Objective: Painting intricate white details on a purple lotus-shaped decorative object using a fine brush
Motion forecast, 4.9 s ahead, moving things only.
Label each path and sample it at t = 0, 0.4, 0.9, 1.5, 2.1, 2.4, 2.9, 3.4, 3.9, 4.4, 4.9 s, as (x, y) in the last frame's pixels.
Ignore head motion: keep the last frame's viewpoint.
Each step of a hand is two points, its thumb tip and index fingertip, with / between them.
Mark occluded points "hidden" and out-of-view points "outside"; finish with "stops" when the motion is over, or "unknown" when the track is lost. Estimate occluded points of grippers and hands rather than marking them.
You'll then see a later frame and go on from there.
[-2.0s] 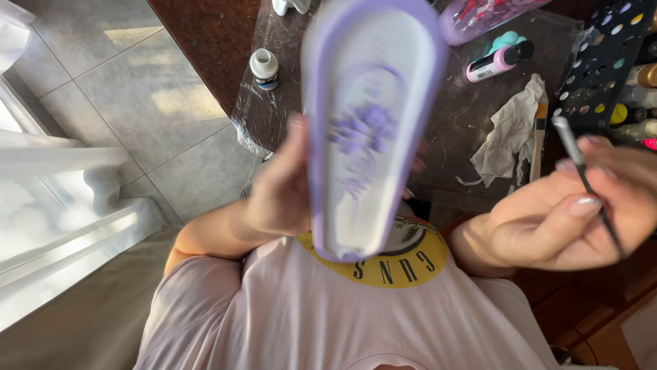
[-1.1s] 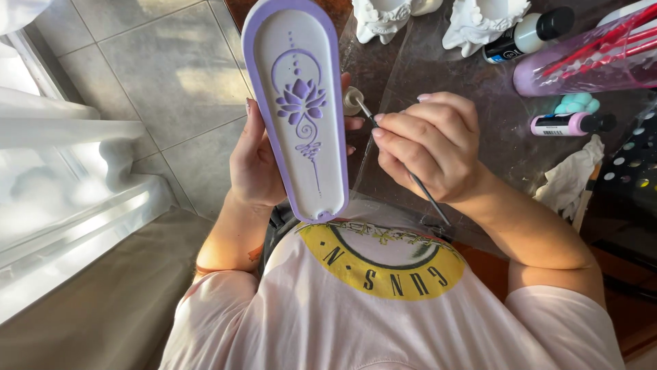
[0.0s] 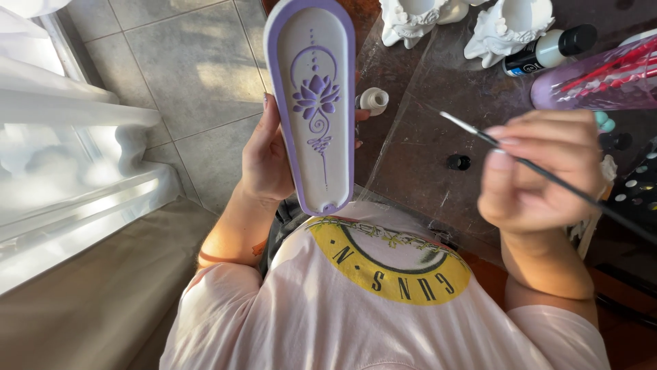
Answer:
purple and white lotus incense holder: (315, 103) (427, 143) (493, 211) (486, 223) (486, 220) (492, 223) stops
fine black paintbrush: (544, 174) (635, 216) outside outside outside outside outside outside outside outside outside
left hand: (269, 99)/(332, 74) (374, 127)/(451, 135) (454, 187)/(496, 224) (447, 202)/(478, 239) (448, 202)/(477, 243) (453, 204)/(476, 254) (454, 206)/(478, 250) (453, 203)/(478, 252) (454, 204)/(479, 250) (456, 205)/(483, 247) (456, 206)/(473, 254)
right hand: (500, 154)/(511, 145) (622, 210)/(624, 198) outside outside outside outside outside outside outside outside outside

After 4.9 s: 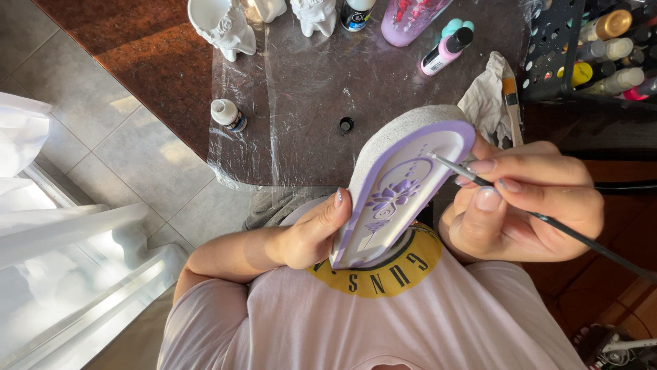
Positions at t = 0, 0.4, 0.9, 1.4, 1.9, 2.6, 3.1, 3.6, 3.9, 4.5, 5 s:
purple and white lotus incense holder: (395, 191) (395, 192) (394, 191) (393, 192) (392, 183) (391, 180) (393, 181) (384, 178) (214, 152) (215, 146) (209, 148)
fine black paintbrush: (541, 217) (545, 214) (547, 218) (549, 217) (547, 213) (463, 258) (452, 275) (543, 209) (443, 110) (300, 139) (341, 113)
left hand: (346, 192)/(396, 226) (345, 193)/(399, 225) (345, 192)/(396, 226) (344, 193)/(397, 227) (341, 184)/(392, 205) (342, 180)/(397, 211) (345, 183)/(399, 207) (334, 179)/(400, 185) (163, 177)/(239, 114) (169, 158)/(220, 108) (166, 167)/(215, 125)
right hand: (493, 190)/(514, 189) (501, 186)/(524, 185) (498, 186)/(525, 185) (505, 178)/(530, 180) (500, 179)/(530, 174) (417, 210)/(430, 220) (406, 221)/(414, 227) (522, 196)/(537, 187) (420, 108)/(402, 91) (271, 128)/(268, 128) (308, 112)/(307, 106)

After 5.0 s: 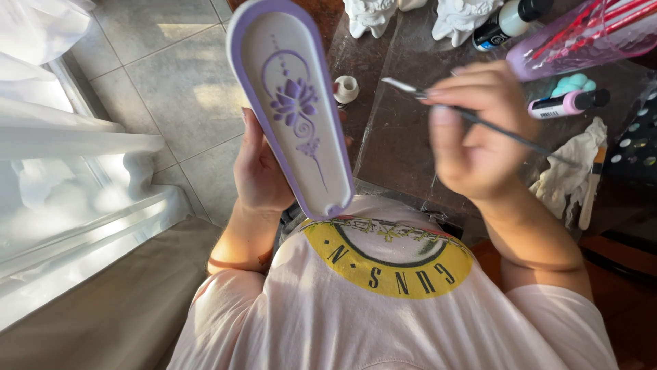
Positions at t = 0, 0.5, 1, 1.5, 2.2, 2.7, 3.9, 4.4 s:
purple and white lotus incense holder: (296, 107) (452, 151) (474, 167) (481, 174) (473, 174) stops
fine black paintbrush: (472, 118) (570, 258) (588, 282) (572, 283) (568, 287) (567, 286) (574, 286) (577, 282)
left hand: (248, 112)/(309, 85) (392, 138)/(461, 171) (418, 158)/(473, 190) (428, 164)/(476, 196) (424, 163)/(478, 185) (425, 161)/(479, 189) (426, 166)/(476, 188) (421, 165)/(469, 196)
right hand: (441, 105)/(430, 99) (541, 230)/(557, 239) (547, 235)/(583, 246) (536, 245)/(554, 256) (524, 235)/(538, 241) (525, 233)/(539, 238) (532, 235)/(544, 239) (539, 224)/(550, 229)

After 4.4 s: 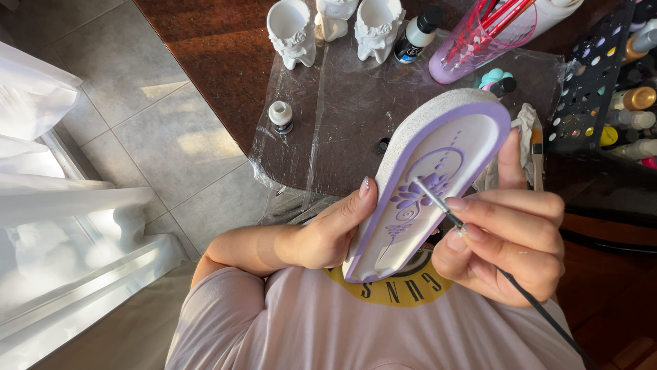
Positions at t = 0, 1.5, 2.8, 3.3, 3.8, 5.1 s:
purple and white lotus incense holder: (421, 189) (418, 192) (419, 188) (418, 187) (417, 191) (401, 179)
fine black paintbrush: (499, 269) (501, 265) (488, 273) (489, 266) (511, 260) (612, 207)
left hand: (373, 185)/(424, 208) (372, 189)/(421, 208) (374, 186)/(422, 201) (375, 184)/(426, 195) (371, 187)/(423, 208) (352, 166)/(415, 185)
right hand: (464, 223)/(468, 225) (469, 225)/(475, 226) (448, 234)/(461, 238) (449, 225)/(462, 225) (473, 237)/(482, 230) (634, 237)/(612, 223)

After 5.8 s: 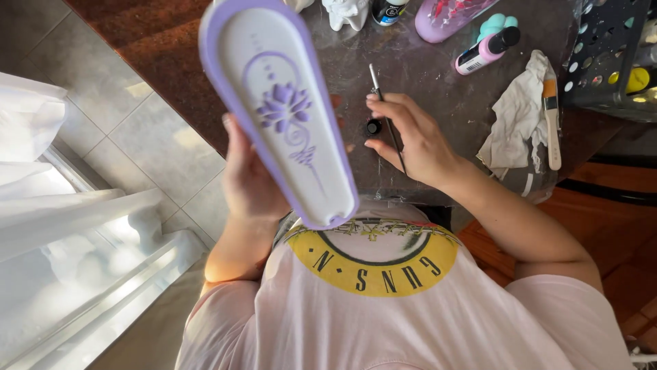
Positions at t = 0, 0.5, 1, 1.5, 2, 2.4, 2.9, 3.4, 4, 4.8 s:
purple and white lotus incense holder: (285, 111) (375, 61) (354, 63) (364, 65) (368, 65) stops
fine black paintbrush: (388, 119) (445, 105) (474, 101) (463, 108) (485, 93) (507, 143) (423, 173) stops
small black bottle cap: (374, 127) (395, 116) (415, 105) stops
left hand: (234, 121)/(296, 77) (319, 49)/(400, 34) (309, 45)/(378, 32) (318, 54)/(388, 40) (319, 53)/(391, 40) (320, 50)/(390, 36) (323, 56)/(388, 39) stops
right hand: (372, 138)/(374, 107) (436, 104)/(434, 87) (451, 98)/(446, 100) (442, 106)/(439, 107) (463, 91)/(455, 96) (473, 136)/(485, 132) (401, 153)/(399, 148) (396, 151)/(392, 146) (399, 149)/(394, 142) (398, 153)/(392, 150)

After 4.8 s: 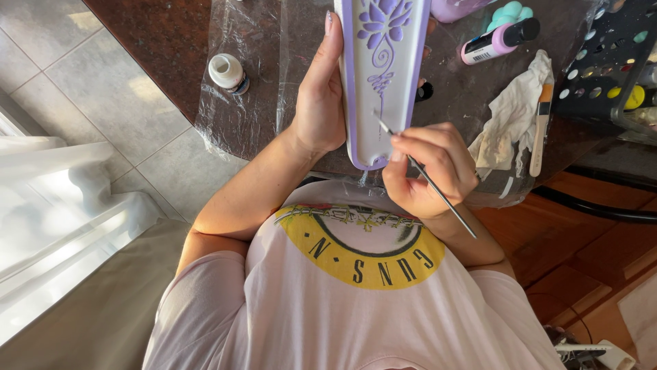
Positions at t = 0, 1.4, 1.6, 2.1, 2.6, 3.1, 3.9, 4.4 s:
purple and white lotus incense holder: (383, 37) (385, 39) (384, 40) (382, 39) (384, 37) (379, 39) (374, 75) (371, 94)
fine black paintbrush: (425, 175) (438, 162) (440, 163) (428, 171) (428, 191) (544, 185) (521, 109) (469, 102)
left hand: (332, 21)/(411, 12) (333, 24)/(409, 14) (332, 25)/(408, 13) (330, 23)/(406, 13) (332, 23)/(409, 11) (323, 9)/(420, 9) (312, 73)/(407, 47) (313, 96)/(385, 68)
right hand: (405, 149)/(398, 144) (405, 139)/(409, 138) (407, 139)/(409, 137) (404, 143)/(405, 135) (401, 162)/(396, 156) (524, 166)/(522, 165) (482, 104)/(476, 100) (440, 96)/(444, 96)

